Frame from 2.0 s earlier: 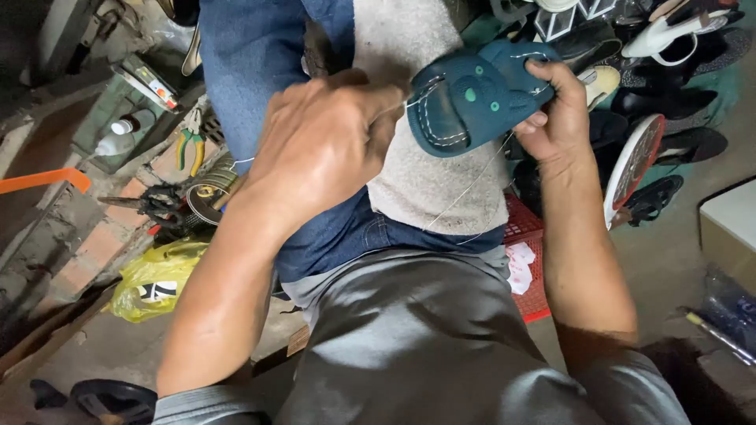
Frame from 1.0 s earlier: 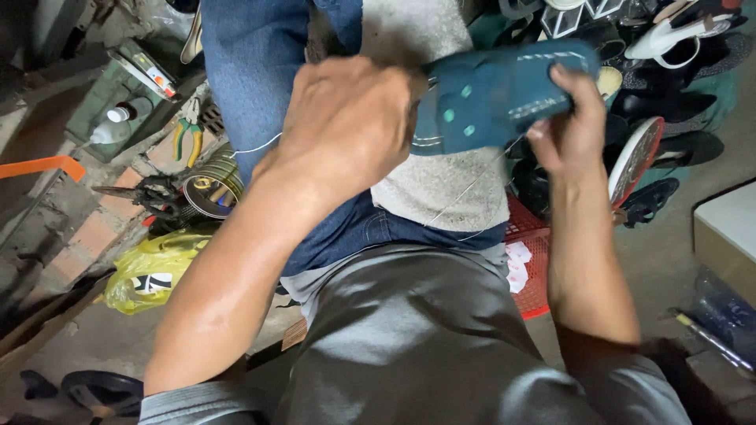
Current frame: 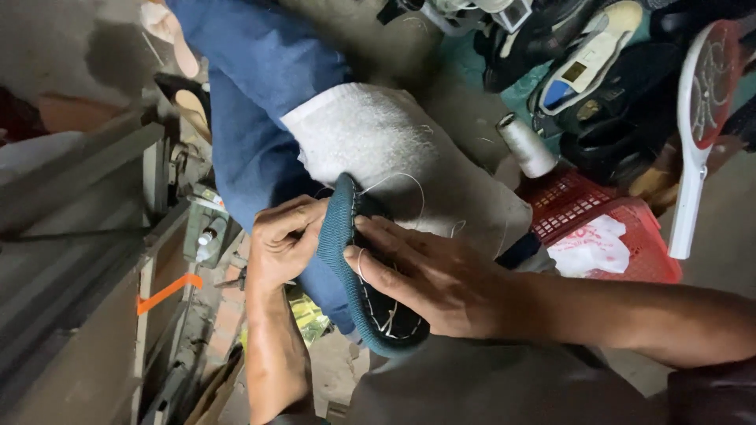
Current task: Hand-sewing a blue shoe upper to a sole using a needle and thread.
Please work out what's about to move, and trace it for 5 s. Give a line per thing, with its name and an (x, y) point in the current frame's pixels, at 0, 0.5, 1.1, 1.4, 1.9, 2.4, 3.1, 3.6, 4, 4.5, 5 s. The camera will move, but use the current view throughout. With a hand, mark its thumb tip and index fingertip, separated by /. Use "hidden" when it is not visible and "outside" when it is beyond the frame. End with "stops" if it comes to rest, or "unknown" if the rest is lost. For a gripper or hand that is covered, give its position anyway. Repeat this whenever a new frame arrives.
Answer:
teal blue slipper: (360, 269) (369, 255) (347, 218) (353, 216) (355, 220) (347, 216) (440, 157) (475, 128) (462, 146) (391, 197) (391, 195)
sewing awl: (295, 234) (299, 220) (302, 203) (311, 203) (297, 222) (279, 218) (313, 183) (377, 155) (332, 187) (316, 188) (331, 191)
white thread: (396, 183) (482, 167) (339, 205) (338, 186) (334, 196) (280, 192) (328, 171) (368, 169) (347, 172) (336, 180) (354, 182)
left hand: (329, 220)/(335, 204) (309, 233)/(320, 226) (308, 211)/(308, 197) (320, 215)/(314, 199) (332, 222)/(288, 228) (274, 221)/(267, 246) (328, 180)/(330, 184) (365, 158)/(360, 154) (359, 183)/(348, 189) (332, 182)/(340, 171) (355, 176)/(355, 157)
right hand: (386, 288)/(351, 252) (643, 115)/(614, 90) (393, 234)/(385, 226) (370, 204)/(355, 183) (376, 211)/(351, 179) (394, 236)/(388, 239) (499, 152)/(494, 122) (526, 103)/(523, 84) (533, 134)/(537, 100) (446, 197)/(414, 177) (433, 207)/(415, 193)

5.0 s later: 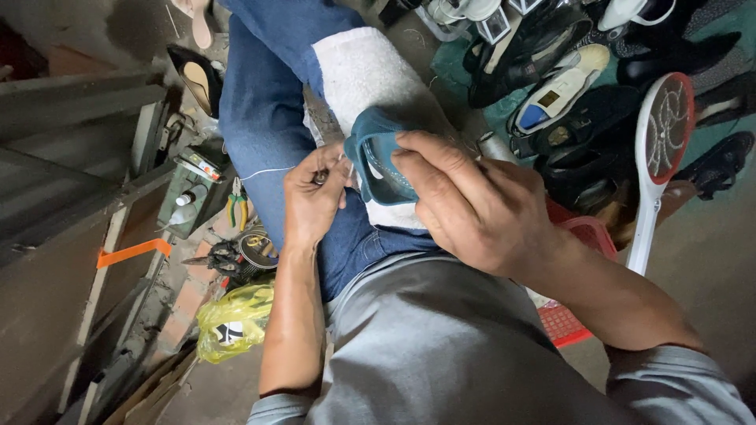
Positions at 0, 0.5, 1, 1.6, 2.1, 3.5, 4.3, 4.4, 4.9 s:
teal blue slipper: (385, 158) (391, 151) (396, 148) (395, 141) (312, 174) (332, 187) (353, 170) (357, 168) (337, 174)
sewing awl: (324, 176) (326, 160) (340, 169) (322, 154) (177, 224) hidden (299, 162) (300, 159) (256, 176)
white thread: (347, 165) (341, 138) (278, 175) (341, 136) (247, 168) (275, 164) (413, 186) (422, 195) (281, 151)
left hand: (348, 164)/(350, 146) (352, 144)/(347, 122) (361, 166)/(360, 137) (347, 145)/(348, 139) (195, 211)/(195, 202) (237, 165)/(222, 140) (300, 166)/(308, 150) (302, 163)/(311, 148) (265, 205)/(258, 178)
right hand: (422, 176)/(407, 155) (441, 158)/(417, 127) (440, 141)/(419, 109) (457, 137)/(432, 106) (341, 238)/(341, 189) (370, 191)/(383, 200) (400, 245)/(414, 193) (403, 244)/(427, 201) (356, 221)/(338, 165)

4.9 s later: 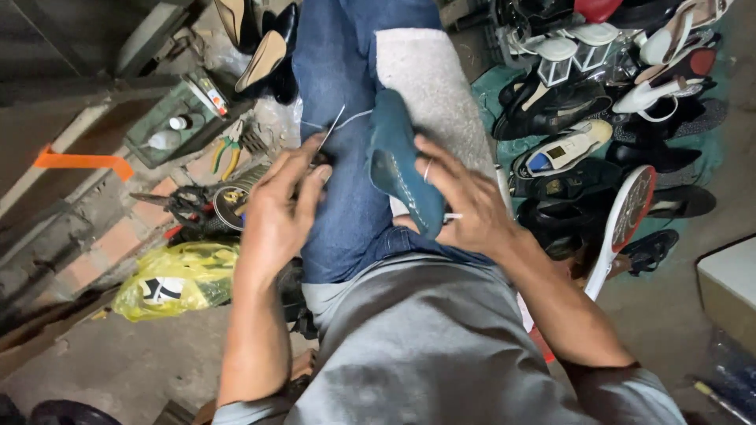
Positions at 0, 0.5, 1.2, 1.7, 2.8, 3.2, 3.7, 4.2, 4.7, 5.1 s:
teal blue slipper: (404, 163) (441, 157) (443, 159) (442, 159) (370, 195) (377, 197) (359, 187) (364, 194) stops
sewing awl: (326, 137) (379, 154) hidden hidden (313, 175) (330, 175) hidden hidden hidden hidden
white thread: (352, 118) (332, 107) (330, 108) (330, 110) (372, 201) (376, 199) (443, 135) (411, 169) (386, 157) (409, 152)
left hand: (324, 172)/(327, 140) (367, 168)/(371, 151) (373, 144)/(374, 133) (372, 145)/(373, 134) (332, 176)/(332, 160) (349, 183)/(349, 161) (342, 170)/(336, 138) (344, 175)/(345, 132) (350, 166)/(339, 122) (352, 169)/(337, 124)
right hand: (399, 216)/(418, 156) (420, 206)/(487, 130) (421, 209)/(483, 135) (423, 209)/(482, 135) (387, 244)/(358, 217) (387, 243)/(361, 217) (508, 118)/(517, 113) (446, 171)/(427, 180) (389, 170)/(390, 164) (432, 160)/(419, 153)

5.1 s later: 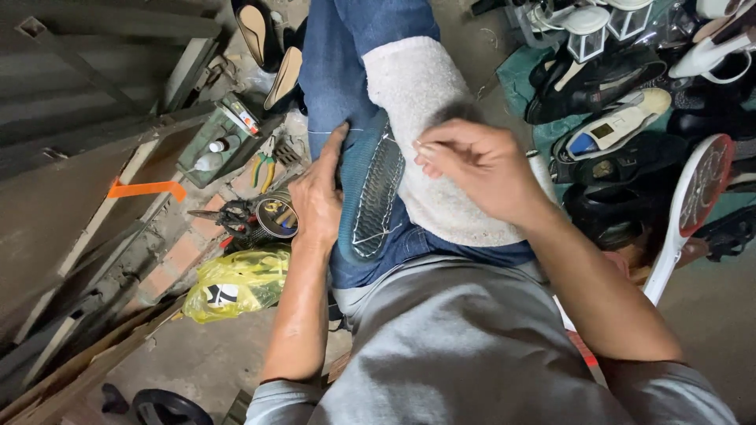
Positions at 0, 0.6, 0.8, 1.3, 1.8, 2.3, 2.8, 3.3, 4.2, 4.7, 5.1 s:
teal blue slipper: (370, 189) (381, 184) (370, 177) (378, 193) (383, 175) (389, 157) (409, 133) (413, 134) (420, 117) (432, 121) (452, 136)
sewing awl: hidden hidden hidden (334, 181) (303, 225) (342, 201) (356, 172) (384, 162) (428, 191) (373, 140) (381, 163)
white thread: (408, 145) (403, 143) (396, 132) (388, 143) (334, 191) (373, 168) (373, 140) (390, 139) (439, 131) (385, 115) (336, 144)
left hand: (359, 166)/(342, 125) (350, 176)/(337, 108) (347, 169)/(318, 110) (360, 170)/(332, 143) (339, 220)/(299, 211) (359, 199)/(338, 200) (372, 167)/(341, 147) (392, 161)/(400, 174) (455, 196)/(456, 158) (384, 138)/(362, 98) (389, 164)/(399, 148)
right hand: (430, 151)/(418, 146) (412, 161)/(401, 129) (412, 140)/(398, 135) (410, 144)/(399, 157) (433, 178)/(439, 165) (393, 236)/(401, 143) (435, 178)/(464, 178) (446, 165)/(459, 186) (447, 147)/(444, 144) (463, 141)/(454, 139) (458, 156)/(448, 143)

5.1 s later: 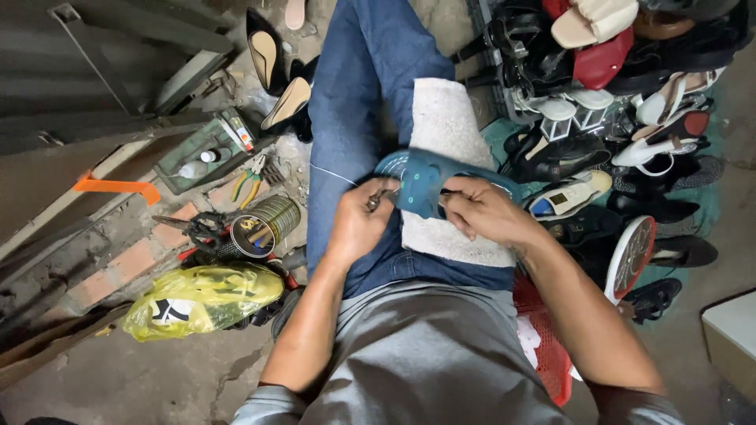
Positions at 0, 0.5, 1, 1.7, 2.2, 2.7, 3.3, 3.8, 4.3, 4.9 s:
teal blue slipper: (446, 184) (433, 190) (442, 188) (434, 175) (417, 175) (391, 197) (397, 201) (386, 195) (428, 175) (459, 173)
sewing awl: (378, 198) (378, 210) (372, 206) (374, 223) (296, 199) (347, 214) (351, 212) (344, 196) (395, 193) (369, 199)
white thread: (337, 175) (325, 188) (384, 184) (422, 198) (393, 184) (372, 206) (438, 160) (411, 199) (404, 173) hidden
left hand: (386, 200)/(398, 187) (388, 219)/(401, 197) (392, 214)/(395, 200) (397, 224)/(403, 212) (336, 185)/(354, 191) (361, 209)/(359, 207) (371, 214)/(358, 197) (360, 187)/(357, 182) (403, 198)/(411, 185) (373, 204)/(379, 192)
right hand: (451, 202)/(440, 190) (440, 215)/(451, 233) (443, 216)/(450, 215) (463, 220)/(465, 203) (434, 212)/(454, 201) (412, 174)/(403, 150) (471, 176)/(469, 146) (408, 272)/(392, 193) (453, 212)/(464, 210) (475, 190)/(476, 212)

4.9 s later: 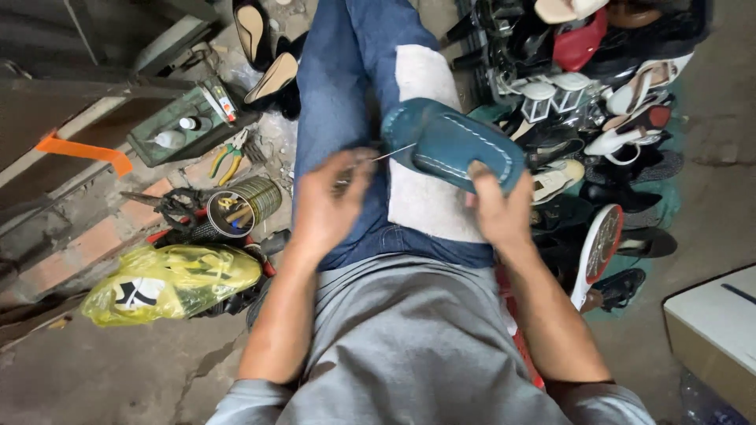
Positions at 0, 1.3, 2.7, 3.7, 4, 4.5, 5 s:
teal blue slipper: (454, 146) (549, 189) (490, 169) (495, 160) (492, 167) (409, 212) (399, 221)
sewing awl: (364, 165) (489, 183) hidden hidden hidden (351, 194) (362, 187)
white thread: hidden (615, 178) hidden hidden hidden (463, 214) (452, 214)
left hand: (368, 170)/(375, 159) (476, 174)/(481, 163) (407, 153)/(410, 158) (419, 137)/(416, 152) (421, 152)/(421, 159) (376, 190)/(378, 187) (372, 183)/(387, 176)
right hand: (469, 163)/(468, 185) (560, 222)/(596, 166) (515, 198)/(519, 140) (511, 187)/(516, 134) (482, 176)/(484, 180) (438, 241)/(442, 194) (434, 245)/(433, 200)

